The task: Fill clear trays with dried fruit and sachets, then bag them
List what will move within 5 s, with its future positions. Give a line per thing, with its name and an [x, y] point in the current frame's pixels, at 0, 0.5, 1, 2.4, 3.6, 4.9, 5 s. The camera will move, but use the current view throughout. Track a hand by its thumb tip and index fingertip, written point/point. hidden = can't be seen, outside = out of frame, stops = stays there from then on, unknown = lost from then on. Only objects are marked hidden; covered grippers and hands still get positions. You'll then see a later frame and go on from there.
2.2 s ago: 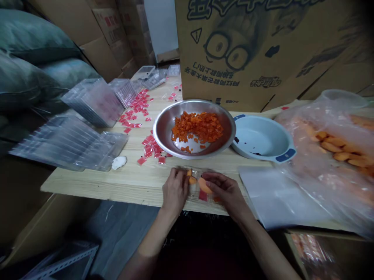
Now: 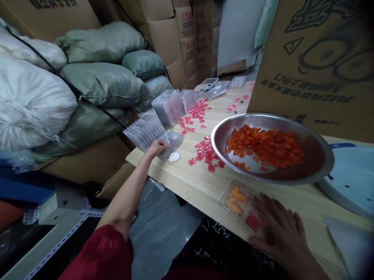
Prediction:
clear compartment tray: [252, 216] [252, 216] [252, 216] [252, 203] [257, 220] [322, 273] [325, 274]
pale orange mango-shaped pieces: [236, 200] [236, 200] [236, 200] [235, 192] [244, 222] [300, 263] [301, 261]
clear plastic tray lid: [170, 144] [170, 143] [169, 144] [255, 203] [267, 223] outside outside
clear plastic packaging bag: [354, 247] [354, 247] [354, 247] [354, 247] outside outside outside
left hand: [170, 146]/[166, 147] [168, 146]/[167, 148] [165, 144]/[166, 145] [232, 188]/[229, 181] [255, 229]/[247, 212] outside/[318, 266] [317, 279]/[319, 267]
right hand: [252, 229]/[254, 201] [252, 230]/[251, 202] [252, 232]/[251, 203] [293, 210]/[291, 199] outside outside outside

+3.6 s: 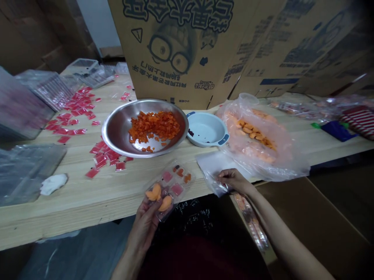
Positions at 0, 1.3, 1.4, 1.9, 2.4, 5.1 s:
clear compartment tray: [170, 187] [202, 189] [203, 188] [207, 187] [207, 177] hidden
pale orange mango-shaped pieces: [159, 198] [190, 195] [190, 194] [197, 196] [194, 188] hidden
clear plastic tray lid: [170, 186] [203, 188] [204, 187] [207, 186] [208, 176] hidden
left hand: [163, 198]/[159, 188] [195, 199]/[195, 190] [195, 198]/[196, 189] [205, 195]/[200, 191] [207, 192]/[203, 186] outside
right hand: [213, 176]/[219, 182] [211, 160]/[213, 163] [211, 160]/[214, 163] [215, 174]/[213, 173] [205, 189]/[201, 192] unknown

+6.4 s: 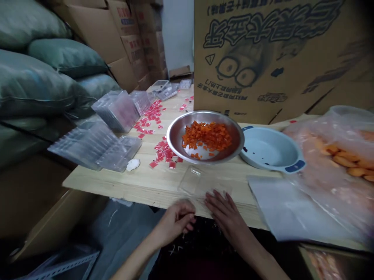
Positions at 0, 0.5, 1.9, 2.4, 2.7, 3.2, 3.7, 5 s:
clear compartment tray: [205, 185] [212, 187] stops
small orange dried fruit piece: hidden [197, 152] [226, 183] stops
small orange dried fruit pieces: hidden hidden hidden [198, 138] [195, 138] [191, 141] [213, 167] [227, 192]
small orange dried fruit pieces: hidden hidden hidden hidden hidden [210, 147] [229, 145] [226, 198]
left hand: [198, 210]/[193, 215] [196, 155]/[196, 153] [192, 141]/[192, 133] [201, 143]/[201, 141] [198, 140]/[197, 138] [195, 144]/[194, 142] [214, 166]/[215, 167] [176, 166]/[175, 165]
right hand: [215, 212]/[202, 200] [271, 150]/[265, 149] [244, 157]/[237, 157] [220, 145]/[216, 144] [209, 147]/[203, 147] [207, 150]/[210, 150] [229, 145]/[232, 146] [232, 211]/[225, 202]

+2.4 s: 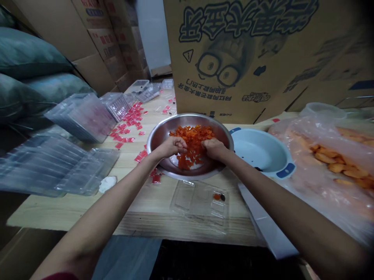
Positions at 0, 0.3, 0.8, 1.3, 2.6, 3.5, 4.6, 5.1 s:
small orange dried fruit pieces: [182, 145] [179, 147] [173, 154] [200, 184] [219, 209] stops
small orange dried fruit pieces: hidden hidden [197, 153] [217, 154] [218, 214] hidden [219, 220] [219, 220]
red sachet: hidden hidden hidden hidden [158, 175] [202, 197] stops
left hand: [186, 152]/[186, 149] [182, 150]/[181, 147] [177, 159]/[177, 155] [201, 186]/[202, 185] [159, 182]/[158, 181] [170, 174]/[168, 171] [201, 214]/[199, 208] unknown
right hand: [207, 152]/[203, 150] [195, 155]/[189, 155] [193, 157]/[197, 157] [216, 157]/[220, 157] [226, 234]/[216, 223] [206, 213]/[197, 201] [254, 245]/[241, 228] unknown

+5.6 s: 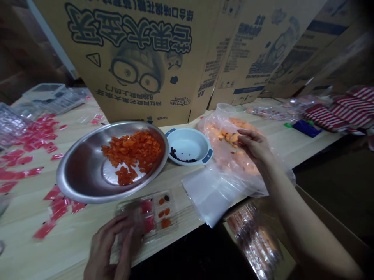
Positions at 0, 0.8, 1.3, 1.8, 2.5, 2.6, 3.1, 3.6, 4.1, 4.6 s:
pale orange mango-shaped pieces: [235, 138] [128, 215] stops
pale orange mango-shaped pieces: hidden hidden hidden [230, 146] [123, 231] [130, 229] [129, 232] stops
left hand: [137, 230]/[138, 221] [115, 224]/[119, 219] unknown
right hand: [232, 135]/[232, 136] [166, 212]/[161, 202] unknown

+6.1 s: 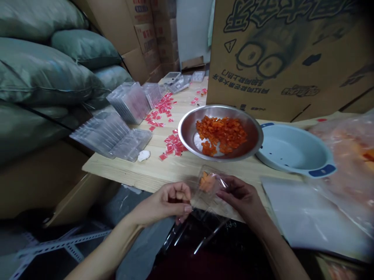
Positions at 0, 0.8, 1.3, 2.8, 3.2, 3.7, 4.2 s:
clear plastic tray lid: [200, 212] [193, 206] [196, 208] [144, 142] [158, 158] [191, 197] [223, 186]
clear plastic tray lid: [199, 215] [194, 210] [197, 212] [128, 143] [133, 142] [142, 145] [142, 145]
left hand: [193, 209]/[188, 201] [205, 212]/[204, 217] [208, 213]/[207, 218] [147, 151]/[147, 152] [128, 136]/[130, 136] [163, 203]/[162, 209] [204, 179]/[200, 166]
right hand: [216, 191]/[216, 179] [206, 188]/[185, 184] [211, 190]/[188, 183] [155, 139]/[138, 141] [155, 156]/[150, 160] [203, 197]/[211, 157] [250, 192]/[249, 183]

